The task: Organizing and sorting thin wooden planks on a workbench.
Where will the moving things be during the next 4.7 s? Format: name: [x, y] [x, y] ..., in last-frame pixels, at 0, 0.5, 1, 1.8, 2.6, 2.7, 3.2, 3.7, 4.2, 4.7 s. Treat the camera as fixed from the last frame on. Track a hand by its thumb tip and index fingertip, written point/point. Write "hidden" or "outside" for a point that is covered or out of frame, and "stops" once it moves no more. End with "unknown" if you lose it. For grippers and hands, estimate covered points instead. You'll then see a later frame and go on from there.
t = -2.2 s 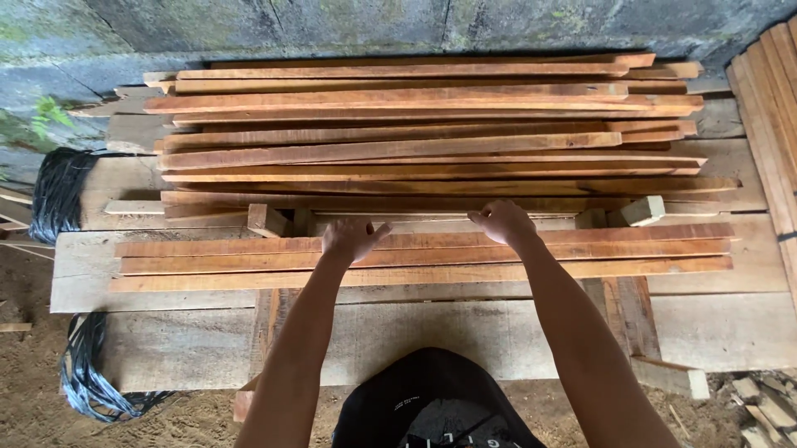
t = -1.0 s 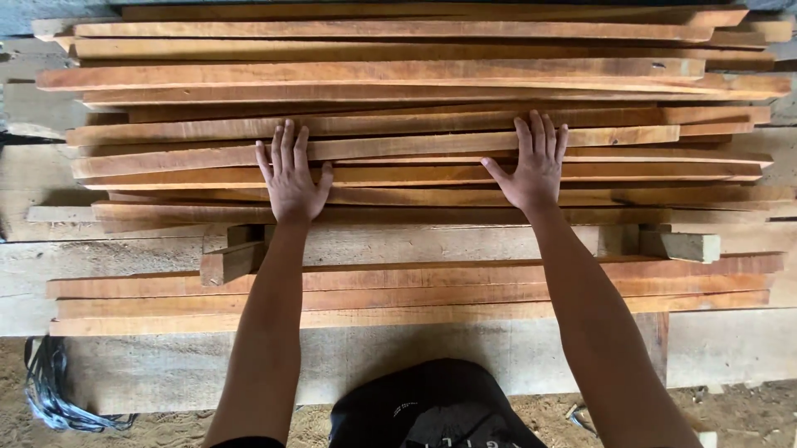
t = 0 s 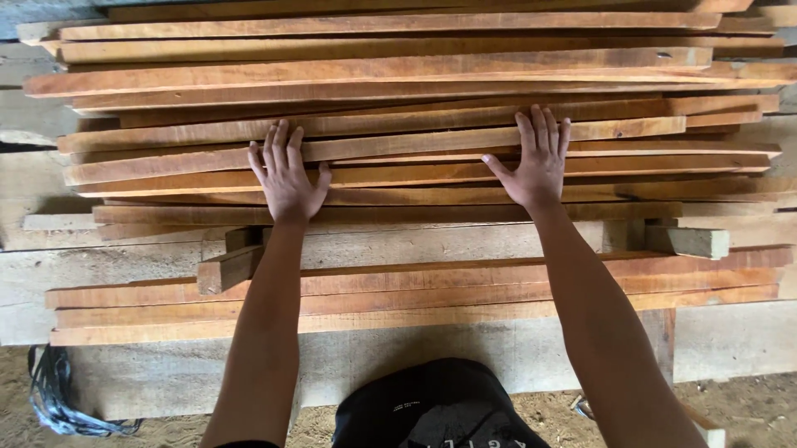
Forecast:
tapered wooden plank with a dark knot: [377, 147] [377, 143] [377, 142] [396, 205] [415, 298] [417, 296] [418, 310] [417, 305] [418, 319] [416, 307]
left hand: [323, 168]/[300, 129] [321, 165]/[293, 128] [325, 159]/[293, 137] [298, 225]/[267, 212] [338, 337]/[313, 317] [335, 331]/[316, 313] [346, 341]/[332, 321] [343, 340]/[327, 313] [339, 348]/[324, 332] [342, 343]/[327, 316]
right hand: [483, 155]/[516, 114] [486, 149]/[521, 109] [494, 152]/[524, 119] [564, 228]/[591, 209] [567, 335]/[591, 315] [566, 340]/[587, 315] [545, 343]/[563, 321] [547, 339]/[568, 315] stops

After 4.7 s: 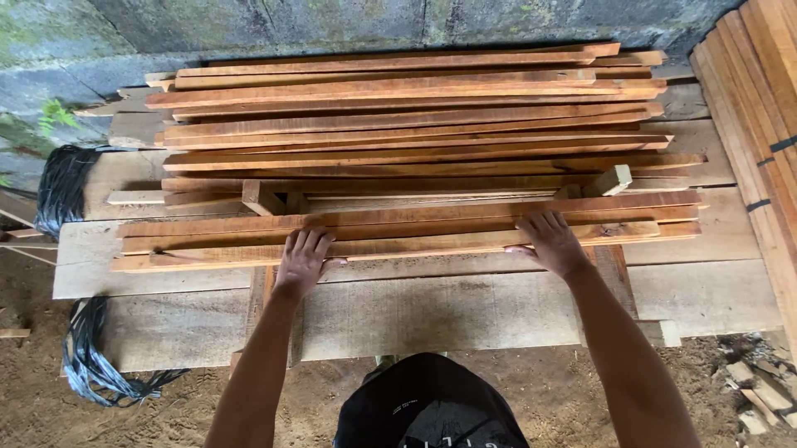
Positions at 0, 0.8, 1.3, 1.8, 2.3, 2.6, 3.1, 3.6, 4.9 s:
tapered wooden plank with a dark knot: [405, 245] [392, 140] [383, 98] [392, 105] stops
orange wooden plank: [415, 156] [415, 156] [415, 156] [415, 156] [414, 156] [423, 157] [419, 163] [411, 185] [411, 185]
left hand: [343, 259]/[332, 236] [334, 146]/[317, 118] [322, 97]/[315, 84] [350, 135]/[347, 124] [356, 158]/[348, 138] [354, 163]/[347, 151] [358, 163]/[345, 158] [346, 148]/[341, 128] [354, 142]/[342, 128]
right hand: [510, 247]/[520, 224] [512, 146]/[531, 121] [485, 100]/[496, 81] [456, 130]/[458, 117] [455, 148]/[465, 133] [467, 152]/[477, 135] [485, 147]/[494, 150] [474, 140]/[484, 119] [470, 133]/[480, 114]

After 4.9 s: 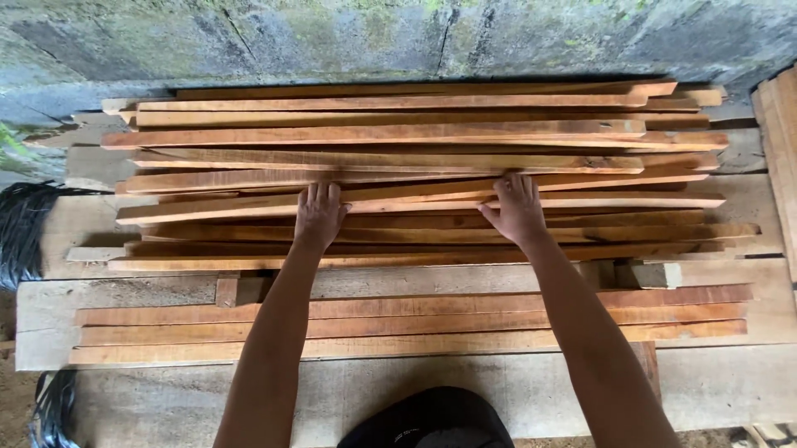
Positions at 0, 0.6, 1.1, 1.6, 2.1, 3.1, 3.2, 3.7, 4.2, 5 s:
long light wooden plank with a pointed end: [408, 194] [398, 205] [408, 249] [406, 310] [412, 355] [412, 351] [411, 348] [414, 352] [424, 319] [412, 207]
left hand: [348, 208]/[334, 194] [324, 208]/[321, 203] [326, 273]/[308, 255] [342, 348]/[318, 328] [348, 372]/[327, 359] [353, 375]/[337, 323] [352, 372]/[339, 318] [358, 380]/[335, 337] [351, 347]/[321, 314] [345, 202]/[335, 187]
right hand: [484, 206]/[497, 188] [512, 211]/[522, 197] [542, 266]/[549, 247] [534, 345]/[547, 318] [526, 370]/[538, 348] [502, 373]/[510, 324] [502, 369]/[506, 319] [505, 372]/[522, 331] [543, 351]/[573, 324] [492, 188]/[501, 179]

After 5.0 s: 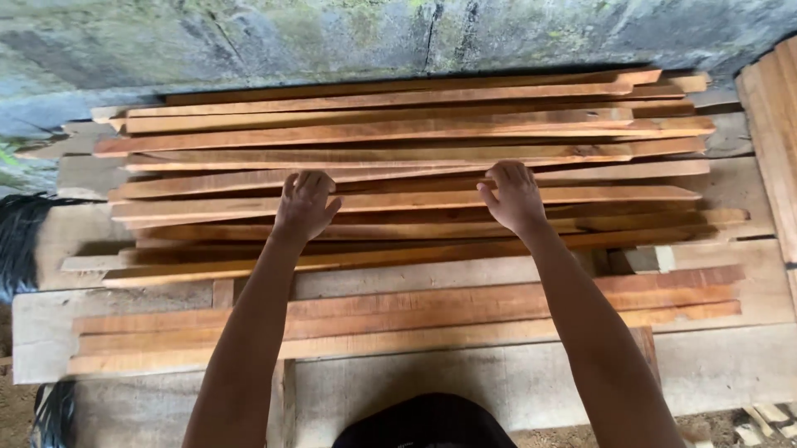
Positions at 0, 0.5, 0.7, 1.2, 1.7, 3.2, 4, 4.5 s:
tapered wooden plank with a dark knot: [384, 157] [383, 173] [377, 187] [388, 221] stops
reddish wooden plank: [366, 131] [366, 131] [366, 131] [366, 131] [366, 131] [397, 271] [408, 358] [412, 355]
left hand: [339, 201]/[329, 186] [347, 182]/[329, 162] [346, 194]/[326, 178] [326, 201]/[317, 180] [321, 159]/[308, 126] [276, 288]/[251, 267] [320, 376]/[296, 355] [319, 371]/[302, 323]
right hand: [482, 184]/[490, 175] [468, 179]/[482, 157] [469, 187]/[483, 173] [478, 190]/[489, 162] [481, 147]/[497, 115] [566, 284]/[596, 273] [537, 369]/[554, 346] [538, 362]/[549, 315]

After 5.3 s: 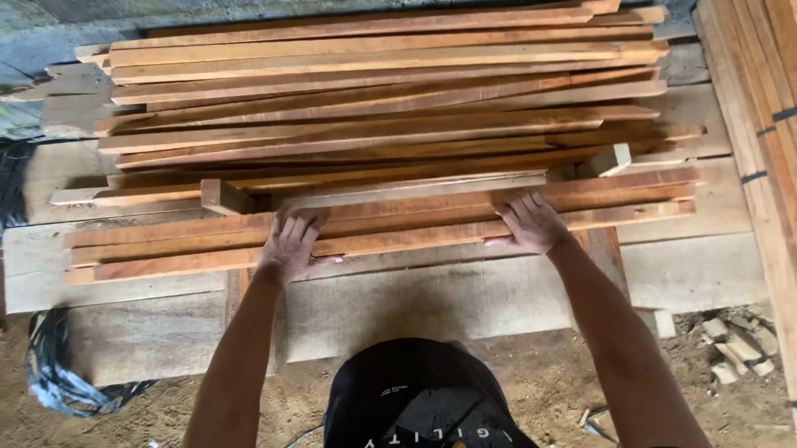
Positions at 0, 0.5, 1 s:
left hand: [341, 260]/[326, 215] [320, 263]/[321, 250] [327, 255]/[314, 208]
right hand: [490, 236]/[496, 204] [503, 246]/[503, 227] [491, 237]/[496, 195]

